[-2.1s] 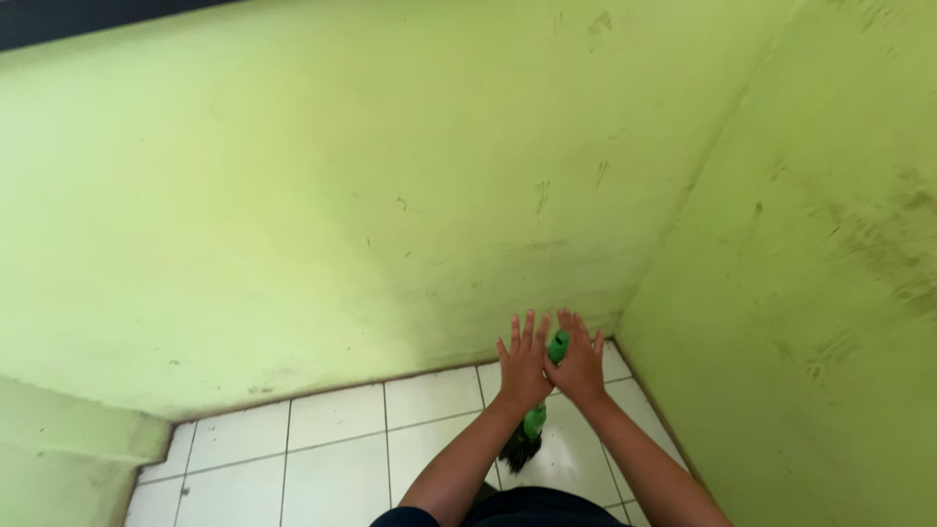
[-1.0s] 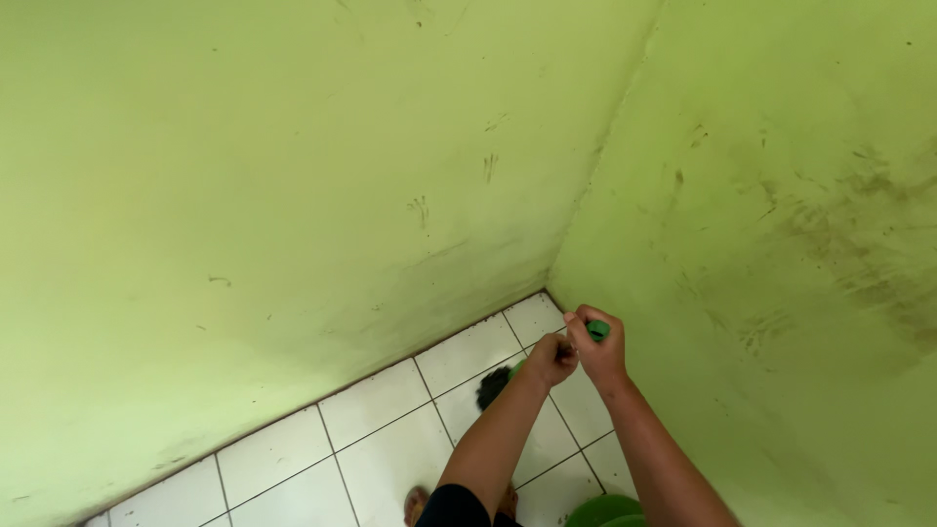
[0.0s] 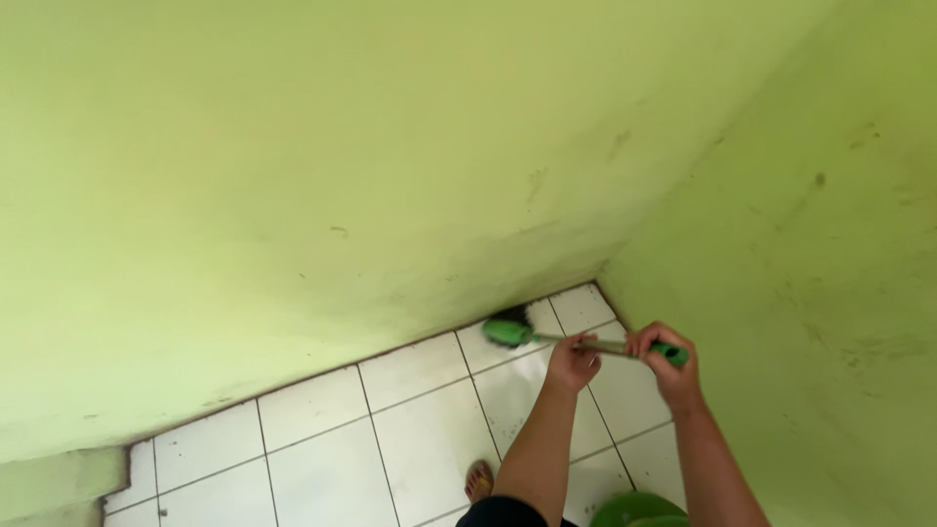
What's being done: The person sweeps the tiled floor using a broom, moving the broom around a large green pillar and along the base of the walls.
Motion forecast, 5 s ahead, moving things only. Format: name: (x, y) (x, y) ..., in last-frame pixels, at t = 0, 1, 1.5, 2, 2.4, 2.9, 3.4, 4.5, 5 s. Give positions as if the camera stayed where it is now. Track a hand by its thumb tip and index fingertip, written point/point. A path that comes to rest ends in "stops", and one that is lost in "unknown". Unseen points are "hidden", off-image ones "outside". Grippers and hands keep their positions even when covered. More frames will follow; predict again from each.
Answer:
green-handled mop with black head: (553, 340) (587, 322) (638, 334) (487, 386) (459, 382) (636, 354) (573, 393) (646, 411) (543, 433)
left hand: (580, 333)/(584, 333) (606, 317)/(616, 322) (640, 330)/(646, 333) (497, 363)/(505, 363) (498, 358)/(513, 361) (627, 345)/(638, 351) (580, 375)/(591, 376) (650, 404)/(657, 412) (560, 415)/(568, 418)
right hand: (643, 353)/(644, 352) (665, 321)/(675, 336) (658, 358)/(667, 353) (566, 365)/(574, 360) (586, 340)/(591, 359) (646, 378)/(656, 390) (647, 380)/(652, 398) (650, 439)/(659, 450) (632, 430)/(632, 440)

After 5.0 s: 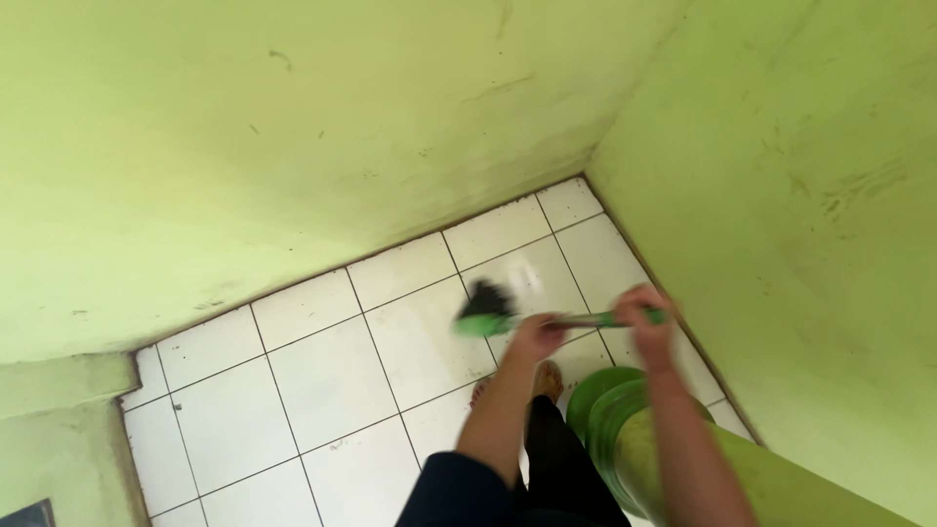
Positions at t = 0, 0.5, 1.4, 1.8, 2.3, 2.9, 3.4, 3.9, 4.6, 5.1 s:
green-handled mop with black head: (533, 322) (454, 335) (586, 329) (420, 374) (521, 374) (596, 385) (464, 416) (518, 389) (656, 371) (681, 390)
left hand: (551, 310)/(559, 311) (495, 316)/(509, 320) (597, 319)/(605, 325) (463, 356)/(471, 358) (546, 360)/(555, 364) (604, 378)/(610, 385) (488, 388)/(493, 388) (538, 367)/(559, 373) (638, 381)/(636, 393) (657, 378)/(658, 388)
right hand: (619, 303)/(619, 312) (597, 297)/(596, 318) (628, 342)/(638, 342) (533, 367)/(540, 369) (598, 393)/(594, 411) (602, 430)/(607, 432) (547, 400)/(548, 410) (614, 397)/(615, 423) (611, 378)/(618, 396) (617, 363)/(621, 376)

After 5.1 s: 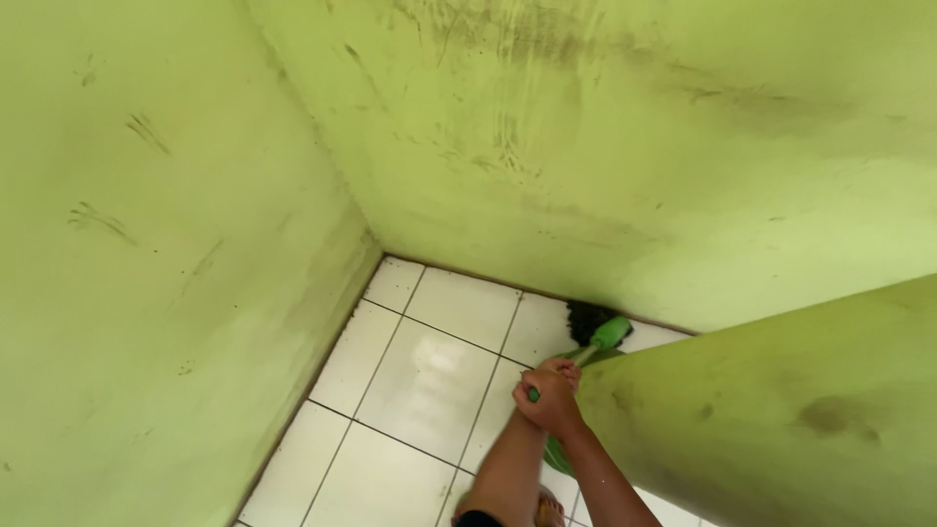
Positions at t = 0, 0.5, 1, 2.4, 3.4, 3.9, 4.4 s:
green-handled mop with black head: (584, 356) (555, 377) (546, 439) outside outside outside outside
left hand: (570, 356)/(577, 362) (562, 380)/(569, 381) (551, 404)/(561, 404) (550, 506)/(570, 499) outside outside outside
right hand: (519, 387)/(530, 395) (527, 409)/(535, 411) (545, 447)/(560, 451) outside outside outside outside

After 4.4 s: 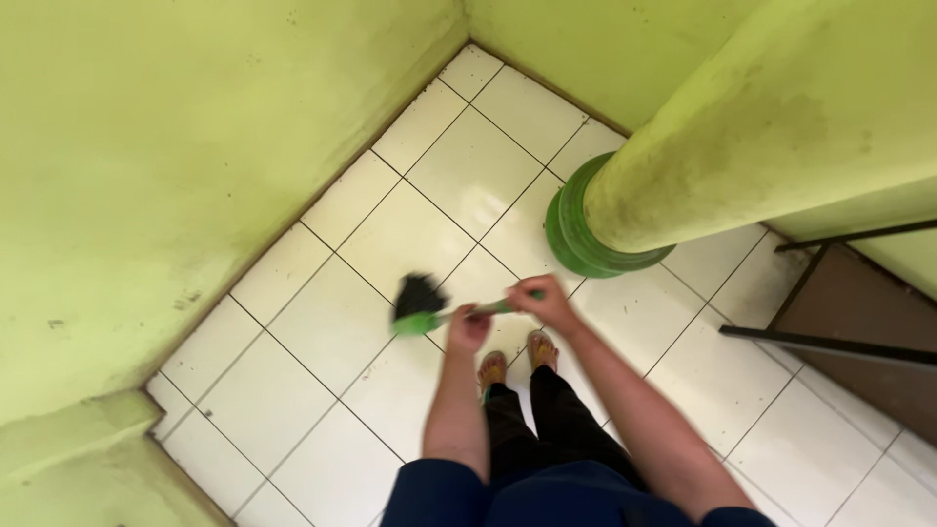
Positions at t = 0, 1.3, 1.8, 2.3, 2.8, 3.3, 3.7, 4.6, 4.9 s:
green-handled mop with black head: (457, 313) (466, 127) (344, 181) (271, 260) (395, 94) (414, 100) (352, 212) (451, 105) (477, 102)
left hand: (471, 295)/(474, 300) (476, 126)/(483, 136) (383, 171)/(386, 173) (315, 238)/(327, 235) (436, 102)/(445, 102) (436, 105)/(440, 108) (367, 199)/(372, 195) (491, 109)/(500, 108) (498, 109)/(506, 106)
right hand: (508, 291)/(514, 307) (477, 128)/(478, 126) (414, 126)/(410, 137) (336, 165)/(352, 174) (388, 57)/(395, 61) (397, 72)/(407, 72) (377, 139)/(384, 146) (442, 75)/(439, 58) (454, 108)/(450, 98)

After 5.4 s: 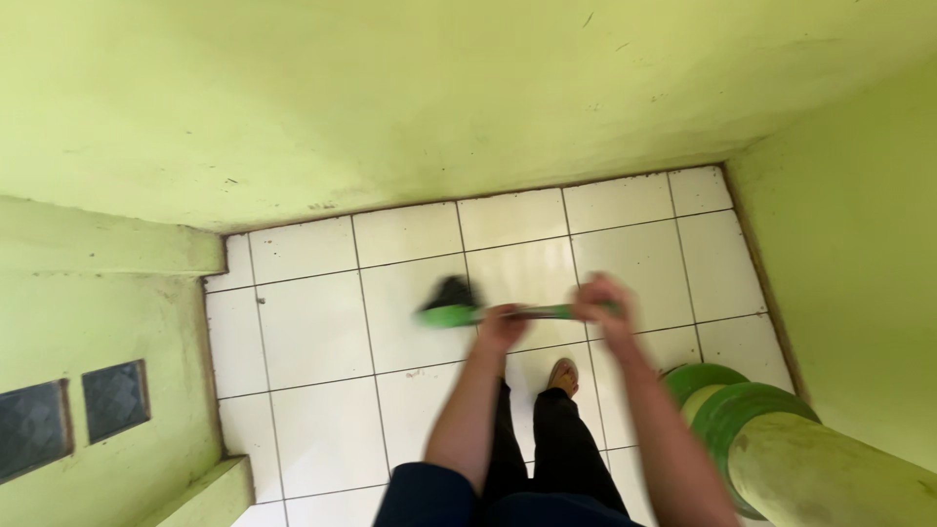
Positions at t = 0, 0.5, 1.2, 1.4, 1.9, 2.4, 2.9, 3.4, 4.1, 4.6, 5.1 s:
green-handled mop with black head: (502, 313) (423, 323) (645, 365) (636, 366) (412, 378) (509, 362) (680, 417) (576, 414) (385, 431) (502, 375) (441, 376)
left hand: (515, 298)/(521, 302) (465, 308)/(484, 315) (663, 353)/(664, 355) (643, 350)/(647, 353) (443, 356)/(453, 356) (540, 343)/(557, 353) (684, 391)/(702, 405) (594, 388)/(600, 389) (427, 394)/(446, 400) (525, 335)/(534, 341) (458, 345)/(460, 348)
right hand: (576, 308)/(587, 305) (555, 303)/(552, 325) (670, 394)/(689, 410) (693, 394)/(703, 406) (521, 353)/(527, 372) (624, 379)/(628, 404) (676, 472)/(698, 478) (689, 448)/(699, 461) (509, 412)/(517, 436) (542, 410)/(556, 419) (490, 396)/(488, 394)

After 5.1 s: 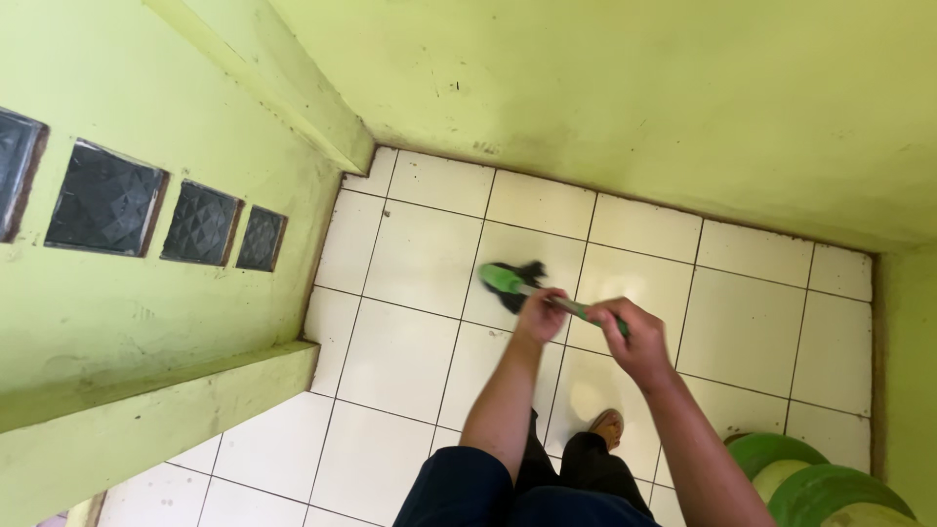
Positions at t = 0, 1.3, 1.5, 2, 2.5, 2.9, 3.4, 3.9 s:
green-handled mop with black head: (539, 294) (628, 257) (601, 247) (441, 244) (432, 248) (529, 238) (610, 243) (587, 223)
left hand: (552, 285)/(554, 289) (643, 257)/(641, 265) (626, 259)/(624, 263) (475, 247)/(482, 246) (487, 249)/(495, 257) (571, 255)/(573, 265) (631, 246)/(626, 256) (616, 240)/(615, 244)
right hand: (597, 312)/(594, 311) (653, 286)/(657, 285) (659, 277)/(652, 272) (505, 250)/(500, 255) (536, 237)/(528, 256) (594, 264)/(578, 273) (590, 277)/(591, 276) (647, 283)/(643, 275)

